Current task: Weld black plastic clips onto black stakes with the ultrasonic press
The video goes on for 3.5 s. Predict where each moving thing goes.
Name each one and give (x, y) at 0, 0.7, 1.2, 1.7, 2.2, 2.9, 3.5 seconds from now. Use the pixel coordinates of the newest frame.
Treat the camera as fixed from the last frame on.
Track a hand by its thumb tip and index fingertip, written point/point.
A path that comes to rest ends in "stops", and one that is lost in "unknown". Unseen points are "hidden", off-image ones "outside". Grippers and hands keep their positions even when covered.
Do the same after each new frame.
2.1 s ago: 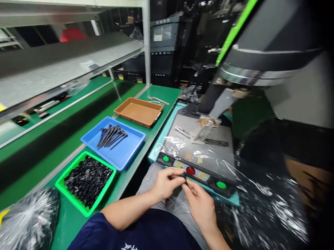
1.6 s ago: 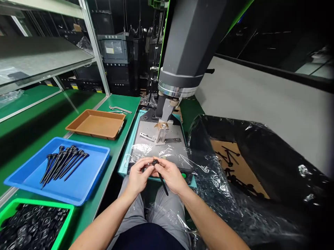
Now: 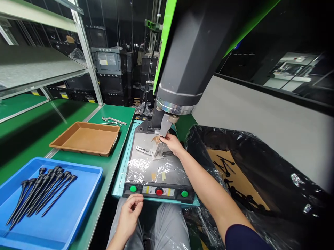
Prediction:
clear plastic film sheet: (183, 184) (182, 193) (187, 192) (184, 170) (181, 159) stops
left hand: (143, 201)/(144, 201) (127, 178)/(124, 173) (125, 165)/(122, 166) (133, 138)/(129, 143) (139, 124)/(136, 129) unknown
right hand: (160, 138)/(159, 136) (173, 159)/(175, 159) (180, 158)/(181, 157) (180, 136)/(183, 139) (182, 128)/(185, 131) (184, 132)/(187, 136) (187, 134)/(188, 137)

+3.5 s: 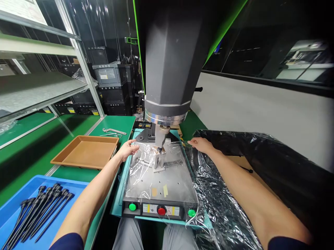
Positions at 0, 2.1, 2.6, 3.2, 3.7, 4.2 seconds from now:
clear plastic film sheet: (183, 172) (198, 193) (198, 193) (198, 193) (202, 200) (205, 223)
left hand: (141, 146)/(137, 140) (131, 207)/(129, 210) (133, 206)/(130, 211) (134, 218)/(130, 224) (142, 207)/(140, 208) (136, 196)/(139, 198)
right hand: (188, 142)/(191, 145) (193, 216)/(190, 222) (190, 213)/(192, 222) (189, 229)/(188, 230) (186, 249)/(185, 226) outside

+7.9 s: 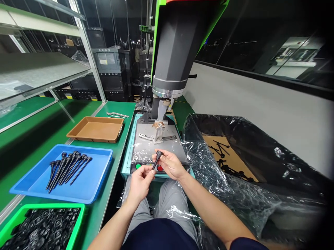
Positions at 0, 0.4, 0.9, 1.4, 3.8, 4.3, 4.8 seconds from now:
small black plastic clip: hidden hidden hidden hidden hidden (84, 204) (149, 181)
left hand: (155, 171)/(154, 169) (153, 169)/(154, 169) (152, 169)/(155, 170) (152, 170)/(152, 171) (62, 225)/(61, 222) (86, 202)/(88, 200) (150, 180)/(149, 177)
right hand: (161, 157)/(156, 151) (156, 159)/(154, 152) (152, 161)/(153, 152) (147, 164)/(149, 153) unknown

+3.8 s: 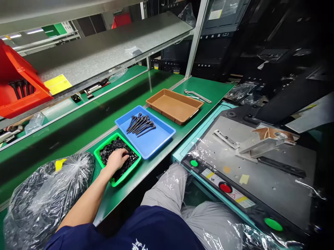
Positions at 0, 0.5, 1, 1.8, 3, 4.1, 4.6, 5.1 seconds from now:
black plastic stake: hidden hidden hidden (217, 201) (246, 197) (242, 183) (317, 143) (286, 130)
small black plastic clip: hidden (142, 155) (209, 189) (218, 194) (250, 198) (249, 178) (317, 140) (285, 129)
left hand: (128, 156)/(128, 153) (144, 156)/(145, 155) (211, 190)/(210, 185) (216, 193)/(217, 190) (238, 202)/(246, 186) (242, 193)/(242, 198) (225, 186)/(225, 183) (219, 184)/(217, 182)

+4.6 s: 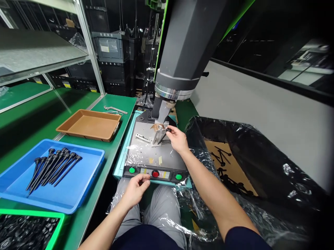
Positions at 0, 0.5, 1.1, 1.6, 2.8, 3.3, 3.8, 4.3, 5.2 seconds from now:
black plastic stake: (168, 130) (160, 125) stops
clear plastic film sheet: (185, 184) (185, 184) (185, 184) (176, 181) (179, 148) (179, 144) (180, 147) (180, 150) (179, 152)
small black plastic clip: (168, 128) (160, 125) stops
left hand: (150, 181)/(150, 177) (147, 181)/(147, 180) (145, 181)/(146, 180) (129, 153)/(125, 151) (141, 113)/(137, 116) (144, 110)/(141, 112) (145, 110)/(142, 111) (144, 122)/(143, 119) (143, 120)/(141, 124)
right hand: (167, 132)/(166, 126) (159, 127)/(158, 125) (159, 126)/(159, 126) (169, 145)/(173, 145) (181, 115)/(182, 119) (180, 117)/(181, 121) (180, 121)/(182, 124) (182, 122)/(185, 127) (185, 123)/(185, 125)

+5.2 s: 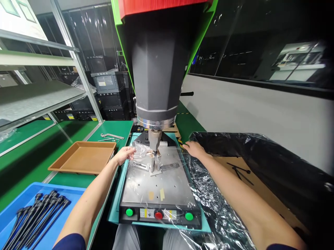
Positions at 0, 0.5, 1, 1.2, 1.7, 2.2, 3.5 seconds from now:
clear plastic film sheet: (183, 181) (186, 188) (192, 193) (192, 193) (192, 193) (192, 193) (186, 200)
left hand: (136, 148)/(135, 152) (128, 146)/(126, 146) (122, 217)/(122, 220) (127, 218)/(126, 223) (129, 211)/(126, 219) (127, 217)/(123, 226) (122, 179)/(122, 181)
right hand: (183, 145)/(185, 146) (190, 154)/(187, 154) outside (190, 231)/(190, 234) (188, 219)/(190, 224) unknown

